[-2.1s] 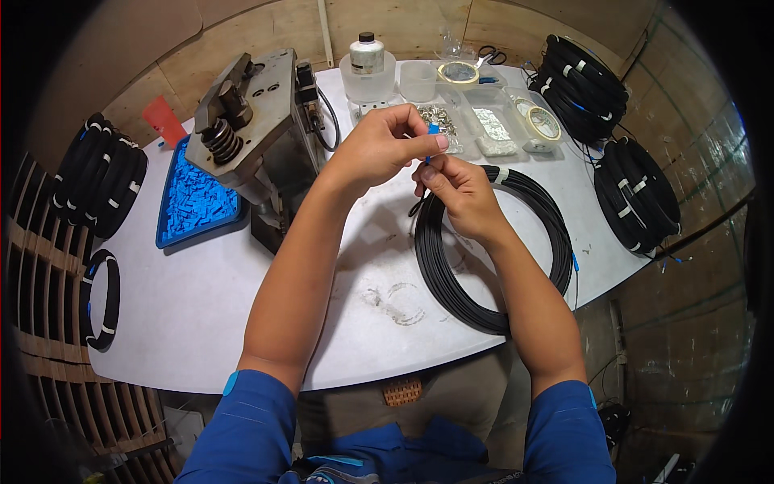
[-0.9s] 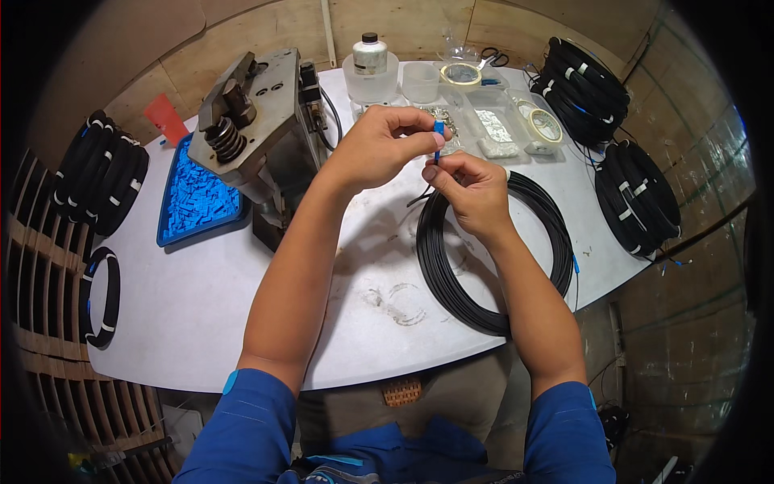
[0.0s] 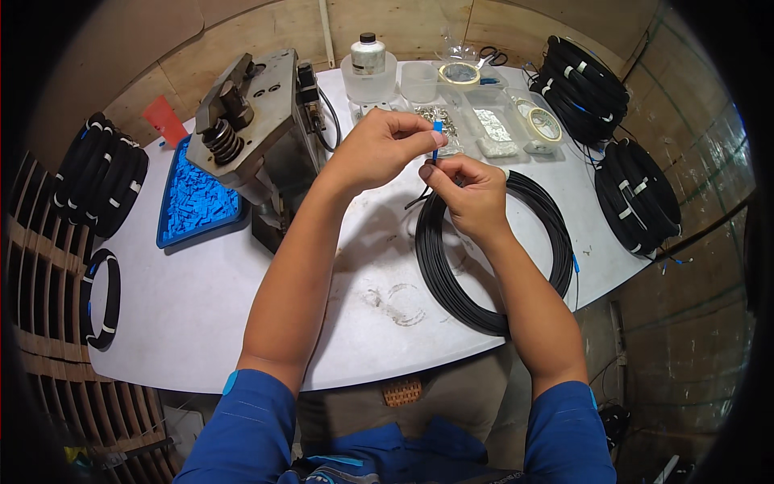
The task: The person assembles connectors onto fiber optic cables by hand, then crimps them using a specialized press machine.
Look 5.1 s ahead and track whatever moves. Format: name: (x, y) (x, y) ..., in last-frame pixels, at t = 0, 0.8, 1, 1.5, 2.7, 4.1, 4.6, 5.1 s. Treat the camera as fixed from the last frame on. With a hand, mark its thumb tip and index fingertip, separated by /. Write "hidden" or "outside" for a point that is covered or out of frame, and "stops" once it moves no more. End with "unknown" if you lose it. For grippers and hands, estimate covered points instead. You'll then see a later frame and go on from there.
black fiber optic cable coil: (493, 252) (495, 250) (494, 251) (495, 251) (503, 256) (538, 179) (529, 161) (517, 160)
small blue connector housing: (438, 128) (436, 130) (434, 124) (436, 126) (477, 257) hidden hidden hidden
left hand: (440, 139)/(439, 144) (429, 130)/(442, 141) (440, 136)/(440, 144) (439, 139)/(444, 147) (447, 258)/(445, 232) (568, 161)/(543, 116) (550, 138)/(513, 103) (513, 144)/(504, 114)
right hand: (425, 172)/(426, 175) (431, 166)/(418, 176) (431, 164)/(422, 171) (430, 164)/(422, 169) (456, 259)/(464, 252) (580, 164)/(604, 137) (607, 169)/(613, 169) (593, 168)/(599, 182)

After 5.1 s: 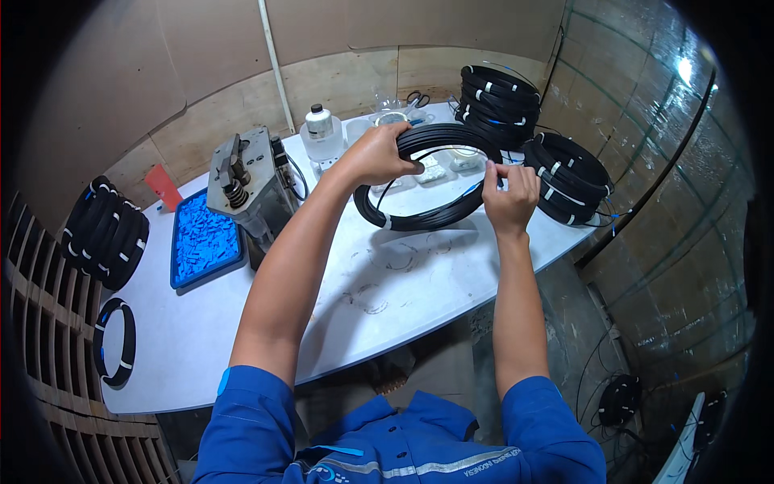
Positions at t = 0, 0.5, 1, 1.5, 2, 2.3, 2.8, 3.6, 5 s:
black fiber optic cable coil: (428, 177) (435, 178) (431, 176) (417, 177) (423, 179) (428, 177) (429, 173) (432, 188) (433, 262)
left hand: (421, 167)/(412, 148) (424, 157)/(414, 151) (417, 157)/(405, 154) (397, 155)/(387, 157) (403, 159)/(394, 159) (371, 171)/(364, 181) (372, 151)/(368, 152) (378, 158)/(373, 158) (383, 240)/(354, 247)
right hand: (490, 165)/(497, 173) (456, 197)/(461, 192) (366, 206)/(365, 198) (450, 191)/(470, 183) (478, 168)/(500, 142) (479, 191)/(495, 180) (487, 184)/(492, 179) (489, 208)/(493, 198) (450, 222)/(458, 207)

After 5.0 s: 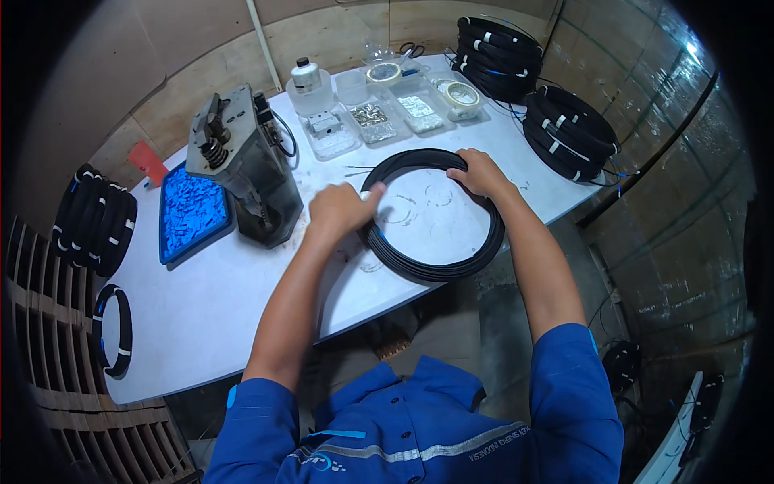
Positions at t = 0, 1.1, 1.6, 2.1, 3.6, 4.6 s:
black fiber optic cable coil: (432, 215) (443, 233) (444, 225) (439, 213) (431, 209) (425, 216)
left hand: (377, 193)/(347, 203) (357, 177)/(352, 176) (346, 184)/(340, 184) (337, 191)/(330, 192) (366, 172)/(365, 177) (376, 192)/(367, 181)
right hand: (449, 174)/(457, 159) (411, 184)/(412, 168) (443, 175)/(443, 160) (449, 155)/(448, 152) (447, 162)/(452, 158) (414, 170)/(412, 166)

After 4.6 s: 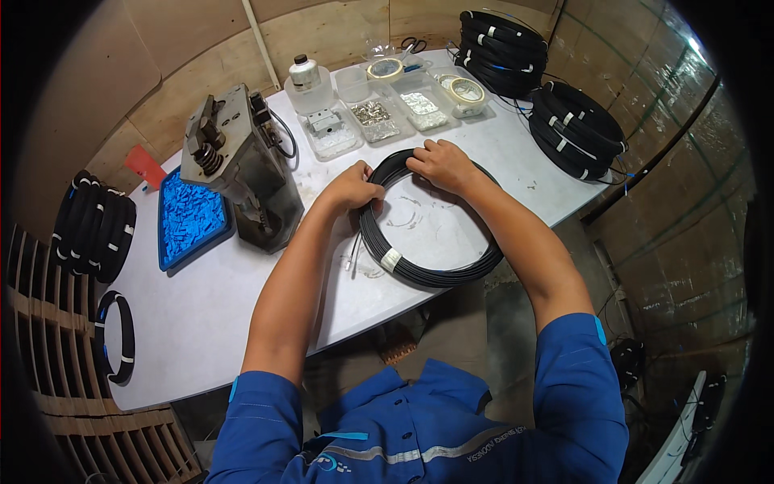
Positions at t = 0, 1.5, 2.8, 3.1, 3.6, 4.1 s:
black fiber optic cable coil: (433, 218) (428, 219) (399, 227) (398, 223) (412, 221) (409, 220)
left hand: (383, 193)/(374, 181) (353, 151)/(353, 150) (264, 228)/(261, 226) (270, 233)/(269, 230) (268, 229)/(269, 221) (265, 229)/(265, 221)
right hand: (422, 170)/(420, 166) (426, 154)/(428, 150) (315, 188)/(300, 185) (289, 226)/(288, 219) (304, 211)/(304, 206) (300, 211)/(304, 206)

